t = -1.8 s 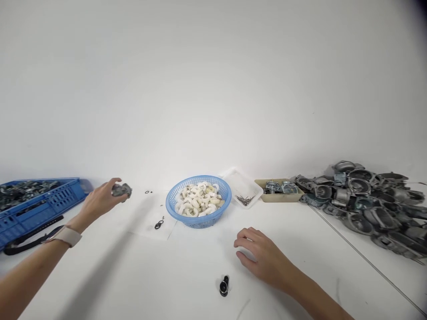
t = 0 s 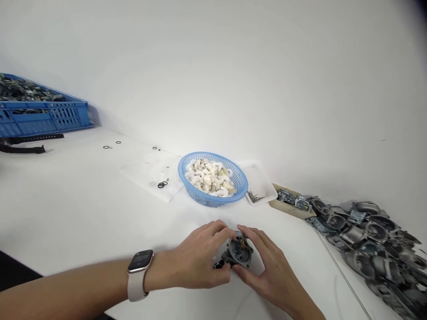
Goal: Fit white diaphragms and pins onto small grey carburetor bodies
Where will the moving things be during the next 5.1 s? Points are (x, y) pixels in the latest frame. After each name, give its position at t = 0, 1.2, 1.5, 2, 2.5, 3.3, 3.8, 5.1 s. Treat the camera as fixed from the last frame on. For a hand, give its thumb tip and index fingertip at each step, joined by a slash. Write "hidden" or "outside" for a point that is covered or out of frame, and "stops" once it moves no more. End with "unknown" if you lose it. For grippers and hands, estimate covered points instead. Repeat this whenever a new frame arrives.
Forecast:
grey carburetor body: (238, 252) (226, 257) (225, 257) (229, 259) (230, 259) (242, 256) (253, 259) (237, 259)
white ring-shaped diaphragm: hidden (228, 184) (230, 181) (251, 234) (245, 242) (247, 252) (252, 269) (236, 256)
left hand: (224, 268)/(238, 241) (236, 275)/(241, 244) (235, 274)/(240, 244) (230, 277)/(240, 247) (228, 275)/(237, 250) (233, 271)/(243, 239) (242, 265)/(255, 254) (240, 279)/(233, 245)
right hand: (239, 260)/(239, 228) (229, 185)/(229, 188) (231, 184)/(234, 187) (253, 239)/(252, 220) (249, 246)/(244, 229) (249, 262)/(246, 230) (255, 254)/(237, 235) (267, 196)/(269, 197)

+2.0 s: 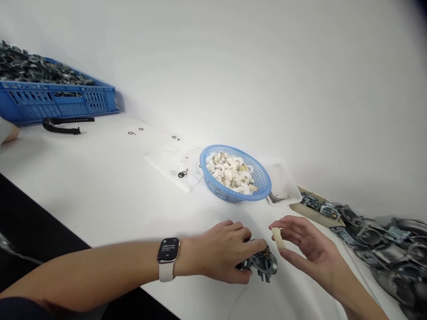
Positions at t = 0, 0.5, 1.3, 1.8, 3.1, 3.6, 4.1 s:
white ring-shaped diaphragm: (277, 236) (269, 243) (274, 255) (283, 275) (258, 255) stops
left hand: (251, 275)/(263, 248) (249, 273)/(259, 250) (256, 270)/(270, 241) (269, 267)/(288, 260) (261, 278)/(255, 244) (264, 273)/(255, 248) (264, 272)/(255, 248)
right hand: (280, 243)/(278, 223) (273, 249)/(269, 231) (276, 266)/(274, 232) (289, 261)/(264, 236) (291, 199)/(292, 200) (267, 196)/(270, 193) (270, 188)/(273, 189)

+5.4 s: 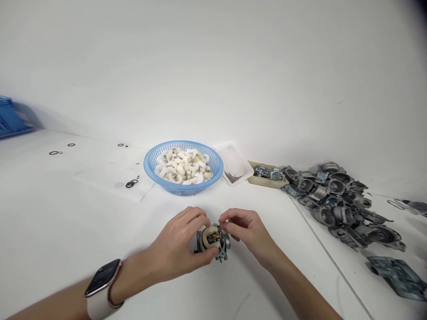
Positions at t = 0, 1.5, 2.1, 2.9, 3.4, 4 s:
thin metal pin: (220, 227) (222, 237) (222, 236) hidden hidden hidden
right hand: (222, 224)/(219, 224) (224, 247)/(215, 224) (223, 243)/(215, 226) (228, 235)/(217, 221) (228, 245)/(214, 225) (227, 245)/(215, 230)

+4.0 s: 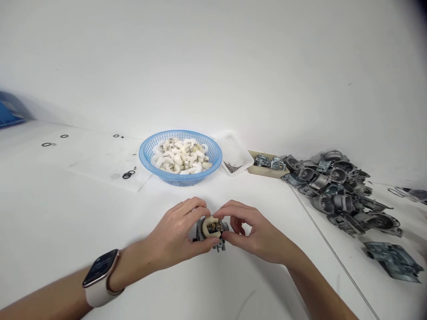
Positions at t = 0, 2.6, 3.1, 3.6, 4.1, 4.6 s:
grey carburetor body: (211, 231) (212, 232) (211, 232) (211, 232) (206, 236) (274, 242)
white ring-shaped diaphragm: (211, 228) (213, 228) (213, 228) (213, 228) (210, 232) (280, 239)
left hand: (213, 235)/(212, 221) (204, 247)/(205, 217) (204, 244)/(204, 216) (204, 234)/(197, 219) (192, 217)/(196, 219) (194, 218)/(201, 215)

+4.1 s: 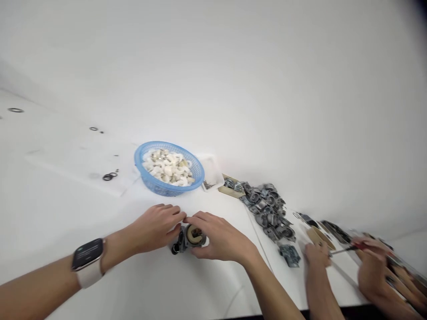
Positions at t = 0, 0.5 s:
grey carburetor body: (191, 237) (235, 242)
white ring-shaped diaphragm: (195, 235) (239, 240)
right hand: (195, 252)/(184, 225) (236, 253)/(229, 233)

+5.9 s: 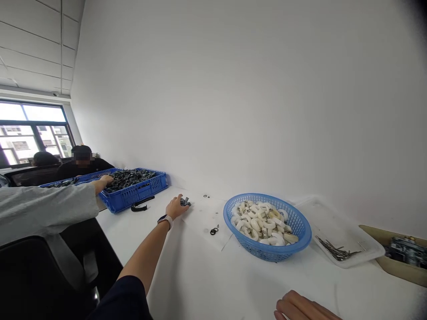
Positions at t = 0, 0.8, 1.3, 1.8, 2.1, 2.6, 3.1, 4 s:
grey carburetor body: (185, 202) (191, 202) (247, 278) (259, 311) (264, 313) (275, 290) (275, 289) outside
left hand: (186, 204)/(183, 199) (193, 203)/(193, 195) (245, 274)/(253, 240) (254, 311)/(278, 268) (258, 312)/(282, 267) (262, 318)/(277, 269) outside/(282, 275) outside

